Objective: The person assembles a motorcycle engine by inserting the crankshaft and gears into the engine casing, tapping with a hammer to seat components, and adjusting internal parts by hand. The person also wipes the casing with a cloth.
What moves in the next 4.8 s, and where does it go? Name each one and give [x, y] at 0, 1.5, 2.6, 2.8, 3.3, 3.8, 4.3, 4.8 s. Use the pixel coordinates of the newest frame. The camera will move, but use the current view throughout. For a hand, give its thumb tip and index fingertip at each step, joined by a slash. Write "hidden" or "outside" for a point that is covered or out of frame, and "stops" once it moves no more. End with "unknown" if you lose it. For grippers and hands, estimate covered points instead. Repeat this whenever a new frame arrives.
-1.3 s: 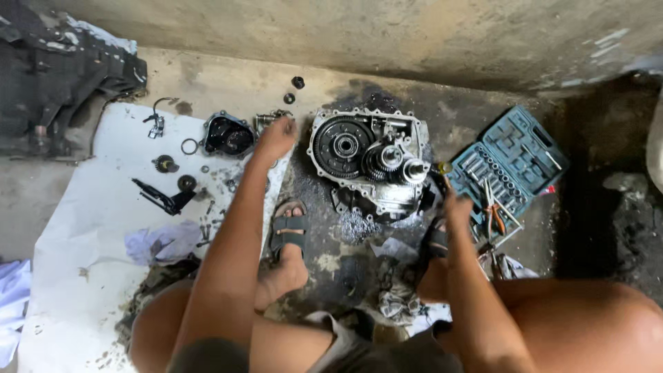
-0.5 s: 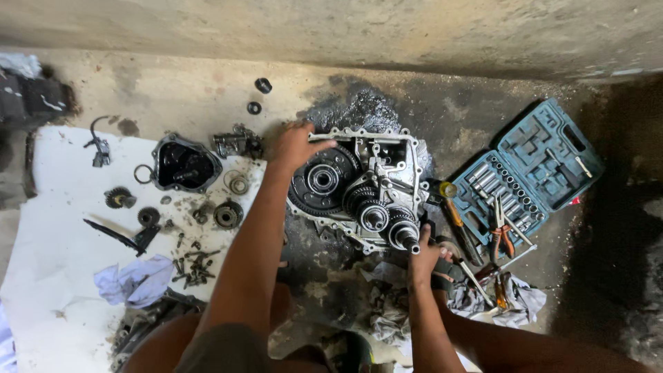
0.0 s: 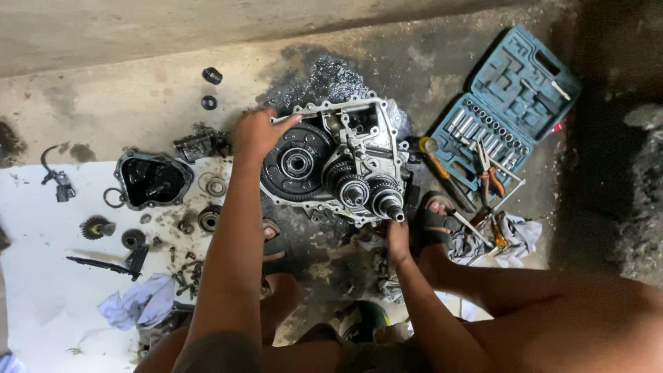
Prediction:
open metal engine casing with gears: [331, 163] [332, 143] [342, 155] [339, 147] stops
left hand: [303, 117]/[274, 116] [278, 183]/[283, 200] [303, 202]/[295, 196] [288, 205]/[289, 202] [267, 215]/[300, 189] [244, 274]/[281, 212] [326, 206]/[331, 186] [418, 215]/[414, 211]
right hand: [394, 200]/[386, 196] [369, 137]/[378, 143] [419, 200]/[424, 187] [418, 256]/[419, 229] outside [489, 247]/[489, 237] [417, 266]/[427, 263] [374, 188]/[372, 190]

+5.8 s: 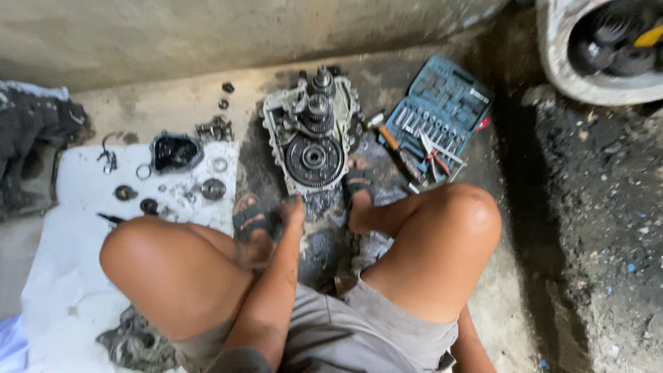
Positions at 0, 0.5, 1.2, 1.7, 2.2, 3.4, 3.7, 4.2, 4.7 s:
open metal engine casing with gears: [309, 135] [311, 134] [312, 114] stops
stained pale lavender cloth: [373, 250] [373, 250] [373, 250] [458, 293] [609, 318] [549, 287] [566, 300] [524, 252] [544, 273]
left hand: [305, 181]/[306, 197] [291, 163]/[298, 173] [296, 151]/[300, 161] [297, 155]/[279, 150] [572, 301]/[584, 240] [531, 257]/[527, 264] [533, 250]/[529, 240] [549, 275]/[565, 245] [538, 286]/[547, 260]
right hand: [434, 261]/[430, 262] [380, 220]/[378, 222] [348, 161]/[347, 162] [469, 294]/[462, 288] [651, 319]/[619, 306] [577, 318]/[566, 310] [589, 338]/[582, 309] [551, 257]/[544, 242] [548, 258]/[535, 259]

